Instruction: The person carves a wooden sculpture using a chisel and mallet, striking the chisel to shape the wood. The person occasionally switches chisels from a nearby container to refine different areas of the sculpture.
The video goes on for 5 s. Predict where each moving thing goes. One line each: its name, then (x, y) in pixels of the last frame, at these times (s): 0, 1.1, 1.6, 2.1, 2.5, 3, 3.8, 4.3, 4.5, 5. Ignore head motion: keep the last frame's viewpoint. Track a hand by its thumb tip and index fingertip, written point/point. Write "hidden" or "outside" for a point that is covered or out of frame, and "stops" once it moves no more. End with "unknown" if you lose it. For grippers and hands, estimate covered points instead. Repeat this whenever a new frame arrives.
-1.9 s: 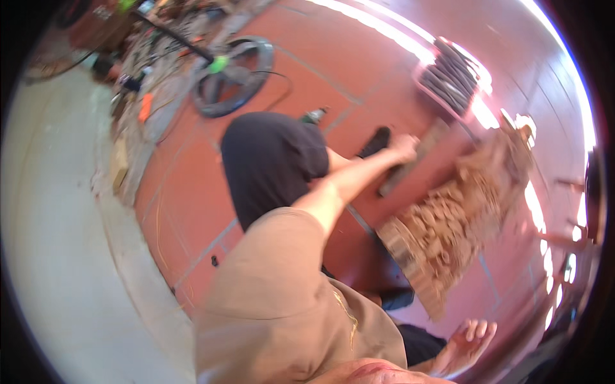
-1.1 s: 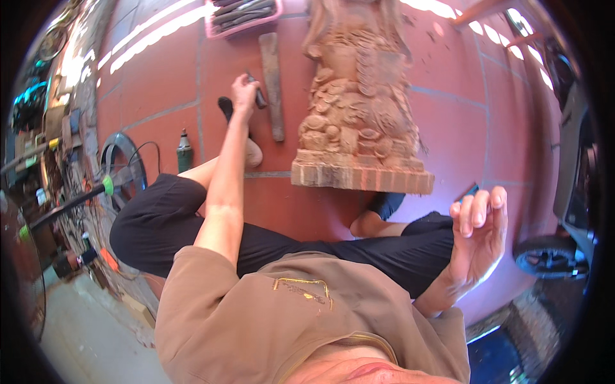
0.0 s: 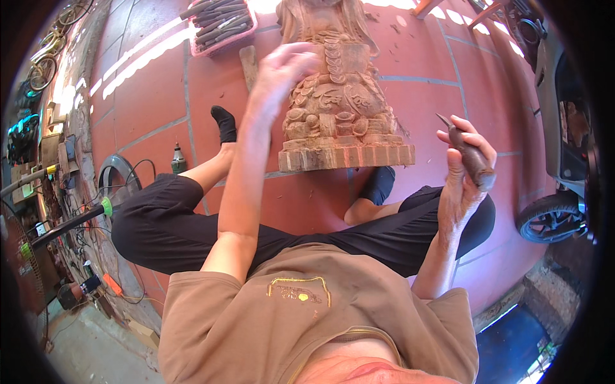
dark-handled carving chisel: (468, 154) (493, 149) (473, 116) (461, 103) (457, 98) (455, 97) (453, 100) (453, 103) (455, 108) (463, 121)
long flat wooden mallet: (250, 77) (250, 77) (250, 77) (250, 77) (250, 77) (250, 77) (250, 77) (250, 77) (250, 77) (245, 93)
left hand: (312, 63)/(312, 52) (335, 91)/(336, 56) (318, 110)/(340, 79) (315, 113)/(340, 80) (316, 110)/(337, 80) (332, 65)/(336, 38) (258, 67)/(261, 65) (257, 115)/(245, 116) (268, 109)/(247, 116) (253, 101)/(248, 105)
right hand: (444, 148)/(461, 133) (513, 164)/(507, 141) (493, 121)/(483, 110) (478, 98)/(470, 100) (471, 93)/(465, 94) (469, 88)/(464, 94) (470, 94)/(462, 97) (469, 99)/(462, 94) (472, 102)/(464, 99) (479, 121)/(471, 110)

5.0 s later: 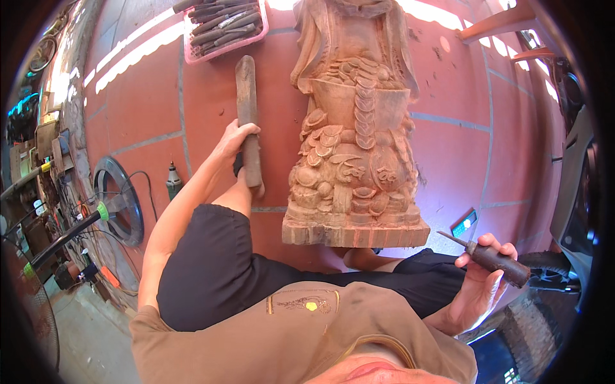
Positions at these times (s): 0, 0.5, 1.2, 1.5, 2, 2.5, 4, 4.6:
dark-handled carving chisel: (487, 257) (486, 244) (451, 152) (429, 79) (360, 43) (343, 47) stops
long flat wooden mallet: (248, 121) (235, 120) (240, 121) (239, 120) (234, 112) (226, 95) (219, 61) (226, 50)
left hand: (258, 127)/(252, 126) (253, 124)/(244, 124) (261, 124)/(250, 115) (258, 127)/(250, 125) (246, 130)/(241, 127) (238, 120)/(233, 113) (252, 99)/(238, 64) (261, 89)/(244, 48)
right hand: (501, 273)/(502, 241) (487, 252)/(501, 228) (447, 144)/(457, 129) (422, 72)/(429, 60) (350, 53)/(350, 27) (332, 56)/(336, 39) (336, 56)/(337, 40) (333, 61)/(335, 43)

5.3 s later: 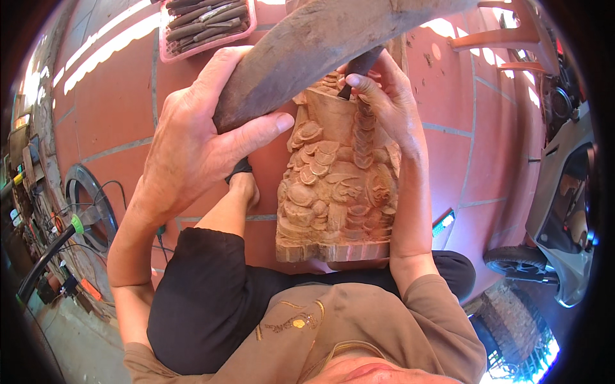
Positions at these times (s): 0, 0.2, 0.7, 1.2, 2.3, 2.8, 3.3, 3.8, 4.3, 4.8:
dark-handled carving chisel: (357, 69) (355, 69) (370, 67) (364, 66) (364, 68) (364, 55) (304, 53) (301, 50) (314, 41) (310, 47)
long flat wooden mallet: (258, 86) (261, 91) (254, 95) (259, 88) (257, 79) (229, 80) (209, 83) (203, 83) (204, 87) (216, 85)
left hand: (280, 121)/(261, 59) (275, 126)/(259, 77) (272, 132)/(253, 83) (273, 123)/(261, 70) (291, 120)/(268, 57) (252, 107)/(233, 61) (236, 102)/(217, 54) (222, 95)/(214, 72) (227, 95)/(217, 72) (242, 97)/(230, 69)
right hand: (347, 76)/(349, 58) (343, 79)/(345, 57) (358, 75)/(358, 55) (351, 79)/(351, 58) (353, 80)/(352, 61) (352, 63)/(353, 43) (294, 65)/(299, 42) (294, 65)/(293, 41) (301, 57)/(302, 33) (300, 63)/(299, 38)

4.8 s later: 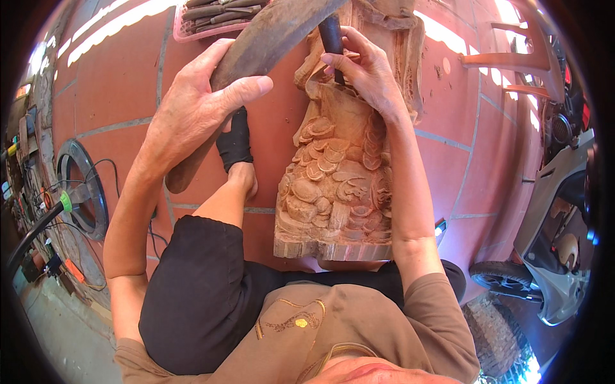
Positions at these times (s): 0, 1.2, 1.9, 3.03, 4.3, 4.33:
dark-handled carving chisel: (333, 44) (345, 46) (345, 48) (354, 50) (378, 55) (384, 53)
long flat wooden mallet: (240, 65) (239, 66) (237, 61) (251, 57) (264, 75) (262, 71)
left hand: (268, 81)/(254, 52) (278, 80)/(260, 54) (273, 77)/(257, 50) (291, 74)/(267, 46) (291, 100)/(272, 56) (290, 98)/(271, 54)
right hand: (322, 58)/(324, 33) (335, 57)/(337, 35) (334, 60)/(336, 38) (345, 62)/(343, 43) (366, 57)/(370, 41) (373, 54)/(376, 39)

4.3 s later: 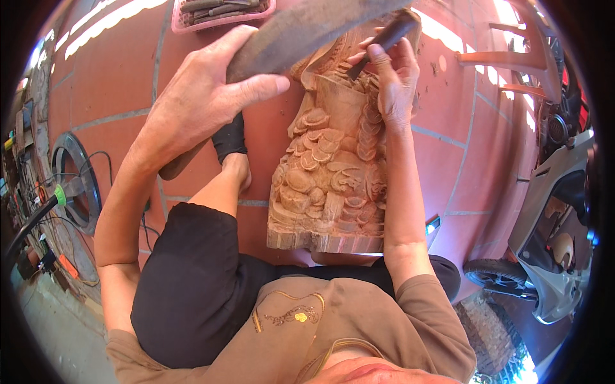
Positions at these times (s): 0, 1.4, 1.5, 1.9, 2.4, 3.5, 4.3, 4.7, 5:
dark-handled carving chisel: (380, 44) (343, 40) (339, 40) (333, 40) (331, 40) (325, 37) (356, 24) (341, 27) (341, 30)
long flat wooden mallet: (259, 56) (242, 45) (241, 43) (237, 33) (250, 46) (234, 49) (252, 53) stops
left hand: (286, 82)/(268, 41) (281, 62)/(262, 27) unknown
right hand: (369, 45)/(372, 31) (335, 51)/(335, 30) (332, 52)/(332, 29) (328, 54)/(328, 33) (328, 52)/(328, 30) (330, 50)/(327, 33) (346, 33)/(348, 20) (333, 40)/(335, 26) (333, 41)/(336, 26)

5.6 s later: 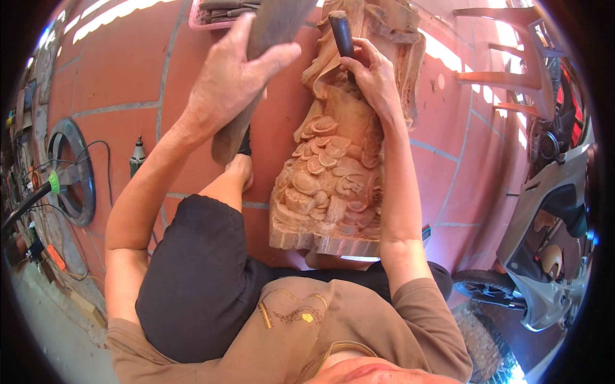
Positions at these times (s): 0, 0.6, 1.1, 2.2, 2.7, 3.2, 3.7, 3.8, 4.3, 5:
dark-handled carving chisel: (345, 45) (377, 43) (377, 42) (396, 48) (406, 70) (386, 63) (368, 60) (369, 61) (371, 66) (388, 65)
long flat wooden mallet: (265, 46) (269, 48) (277, 52) (277, 55) (286, 63) (285, 64) (289, 61) (294, 68) (293, 77) (290, 58)
left hand: (299, 53)/(281, 39) (304, 55)/(286, 48) (312, 64)/(296, 51) (309, 72)/(288, 44) (313, 80)/(293, 55) (312, 84)/(292, 57) (322, 85)/(298, 40) (313, 97)/(289, 59) (307, 105)/(296, 63) (316, 84)/(306, 31)
right hand: (344, 58)/(345, 44) (373, 46)/(372, 39) (368, 45)/(373, 33) (395, 46)/(396, 37) (405, 66)/(411, 62) (373, 68)/(386, 54) (356, 69)/(369, 47) (355, 71)/(369, 47) (359, 72)/(371, 50) (375, 71)/(384, 54)

